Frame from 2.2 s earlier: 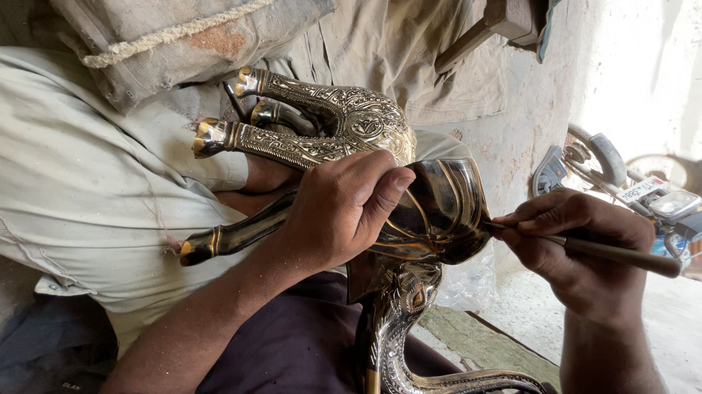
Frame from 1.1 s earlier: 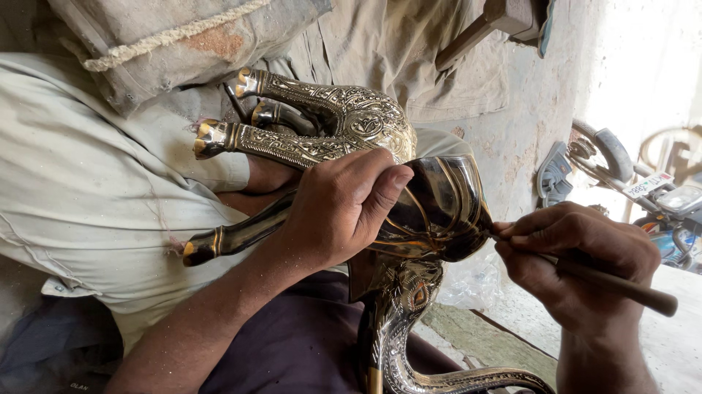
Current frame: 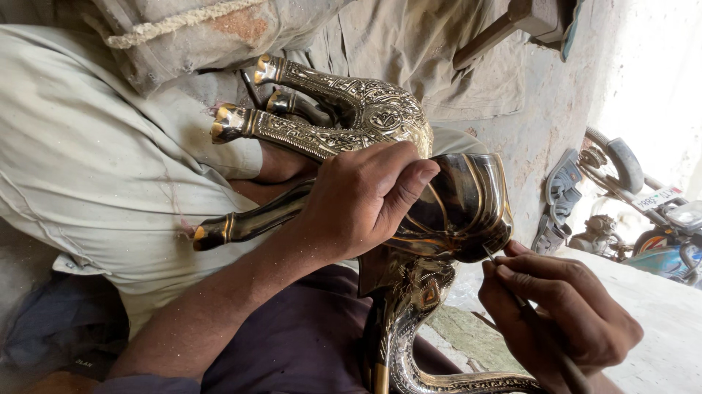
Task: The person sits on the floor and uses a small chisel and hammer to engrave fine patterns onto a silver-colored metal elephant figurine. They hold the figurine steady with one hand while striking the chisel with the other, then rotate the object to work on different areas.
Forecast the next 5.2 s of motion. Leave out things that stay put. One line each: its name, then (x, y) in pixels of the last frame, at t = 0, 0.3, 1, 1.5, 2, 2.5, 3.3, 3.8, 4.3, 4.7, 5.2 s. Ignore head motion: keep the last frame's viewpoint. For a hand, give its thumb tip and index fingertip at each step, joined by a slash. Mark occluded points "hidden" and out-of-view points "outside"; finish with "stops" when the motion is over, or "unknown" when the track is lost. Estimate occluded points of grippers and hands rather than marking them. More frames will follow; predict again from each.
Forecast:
engraved metal elephant figurine: (420, 219) (415, 219) (415, 220) (406, 213) (405, 210) (403, 207) (403, 207) (404, 208) (402, 209) (405, 208) (399, 211)
small engraving chisel: (537, 326) (521, 329) (518, 328) (586, 191) (568, 143) (573, 140) (580, 191) (563, 241) (536, 275) (516, 287) (541, 174)
left hand: (433, 171)/(409, 178) (432, 170)/(401, 179) (431, 172)/(403, 182) (416, 156)/(402, 164) (413, 151)/(402, 165) (414, 151)/(401, 163) (413, 151)/(403, 160) (413, 155)/(410, 156) (412, 152)/(397, 165) (414, 153)/(398, 168) (410, 148)/(411, 144)
right hand: (481, 266)/(504, 267) (463, 280)/(477, 272) (457, 282)/(476, 274) (519, 194)/(530, 185) (491, 164)/(503, 153) (493, 167)/(507, 162) (496, 195)/(519, 195) (491, 214)/(510, 223) (466, 235)/(487, 236) (450, 254)/(469, 245) (462, 174)/(475, 154)

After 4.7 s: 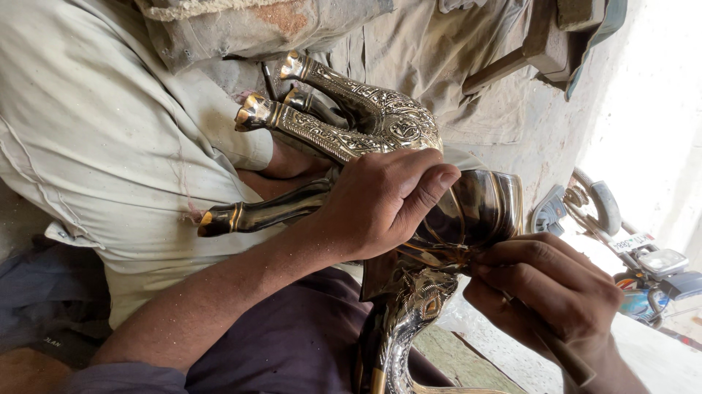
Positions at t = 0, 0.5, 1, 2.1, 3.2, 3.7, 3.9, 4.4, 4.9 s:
small engraving chisel: (529, 318) (573, 213) (565, 193) (552, 269) (545, 260) (527, 256) (508, 256) (533, 259) (564, 241)
left hand: (451, 175)/(426, 187) (449, 170)/(444, 165) (441, 159)/(438, 161) (441, 161)/(440, 162) (446, 169)/(435, 178) (448, 167)/(436, 173) (448, 168)/(435, 171) (447, 168)/(435, 172) (443, 164)/(433, 171)
right hand: (464, 277)/(486, 271) (495, 202)/(509, 185) (479, 179)/(499, 180) (473, 250)/(496, 240) (503, 205)/(533, 220) (487, 193)/(519, 212) (470, 200)/(503, 214) (494, 201)/(526, 217) (493, 203)/(520, 207)

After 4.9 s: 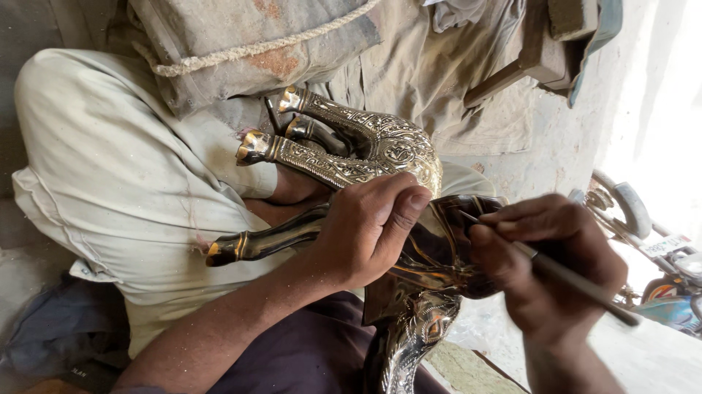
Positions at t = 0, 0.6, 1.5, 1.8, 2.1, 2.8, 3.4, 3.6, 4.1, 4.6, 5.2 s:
engraved metal elephant figurine: (415, 246) (413, 248) (416, 244) (415, 245) (415, 248) (415, 246) (416, 246) (417, 247) (417, 246) (411, 245) (427, 228)
small engraving chisel: (547, 266) (572, 222) (581, 284) (559, 313) (571, 273) (563, 227) (568, 263) (567, 274) (557, 308) (565, 304) (577, 233)
left hand: (424, 194)/(417, 199) (422, 195)/(414, 204) (423, 194)/(417, 202) (428, 194)/(420, 199) (429, 193)/(417, 202) (426, 195)/(427, 191) (425, 196)/(427, 192) (427, 195)/(422, 201) (425, 195)/(425, 195) (421, 195)/(408, 213) (421, 204)/(396, 219)
right hand: (476, 230)/(502, 233) (498, 223)/(519, 216) (505, 261)/(528, 271) (490, 273)/(507, 281) (506, 264)/(513, 253) (483, 216)/(499, 218) (485, 248)/(507, 247) (483, 259)/(510, 256) (487, 261)/(502, 272) (509, 263)/(526, 270) (539, 216)/(551, 218)

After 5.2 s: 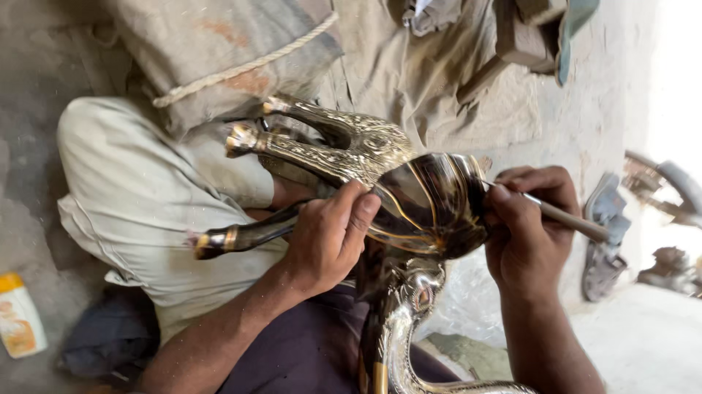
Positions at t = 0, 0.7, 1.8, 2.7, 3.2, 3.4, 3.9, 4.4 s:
engraved metal elephant figurine: (387, 218) (378, 217) (371, 212) (368, 211) (373, 212) (371, 212) stops
small engraving chisel: (545, 208) (474, 173) (473, 174) (475, 193) (471, 211) (469, 219) (461, 241) (454, 169)
left hand: (374, 196)/(362, 213) (371, 184)/(360, 205) (358, 183)/(352, 215) stops
right hand: (505, 195)/(518, 195) (444, 175)/(455, 170) (431, 177)/(444, 173) (435, 191)/(448, 190) (436, 207)/(449, 207) (433, 214)/(447, 212) (427, 231)/(436, 232) (415, 173)/(426, 168)

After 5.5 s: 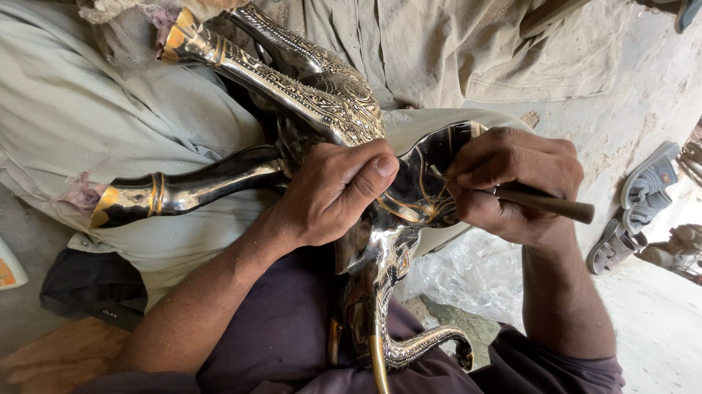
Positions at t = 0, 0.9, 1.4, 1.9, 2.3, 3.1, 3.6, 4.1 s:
small engraving chisel: (512, 195) (500, 230) (535, 152) (538, 161) (532, 149) (538, 165) (533, 181) (523, 198)
right hand: (453, 181)/(475, 184) (456, 206)/(467, 218) (484, 144)/(501, 141) (482, 154)/(500, 150) (486, 149)/(501, 141) (477, 159)/(498, 157) (475, 171)/(494, 173) (469, 185)/(487, 185)

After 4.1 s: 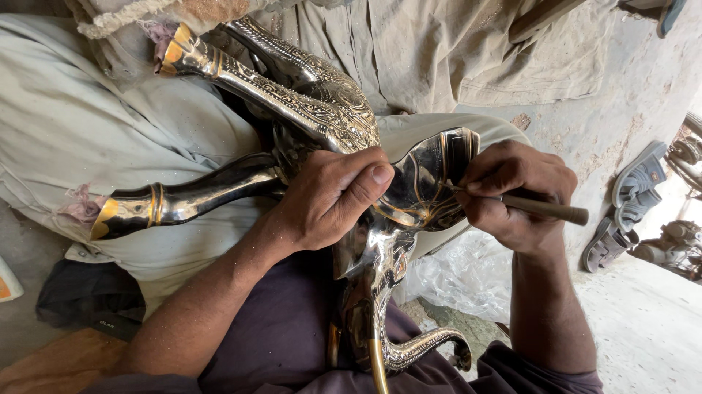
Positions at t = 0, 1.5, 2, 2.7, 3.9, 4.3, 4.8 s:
small engraving chisel: (517, 202) (517, 161) (516, 187) (511, 209) (499, 201) (487, 201) (495, 207)
right hand: (464, 190)/(481, 190) (465, 161)/(477, 155) (461, 179)/(478, 178) (455, 201)/(475, 203) (473, 159)/(483, 175) (460, 161)/(475, 174) (474, 165)/(488, 176)

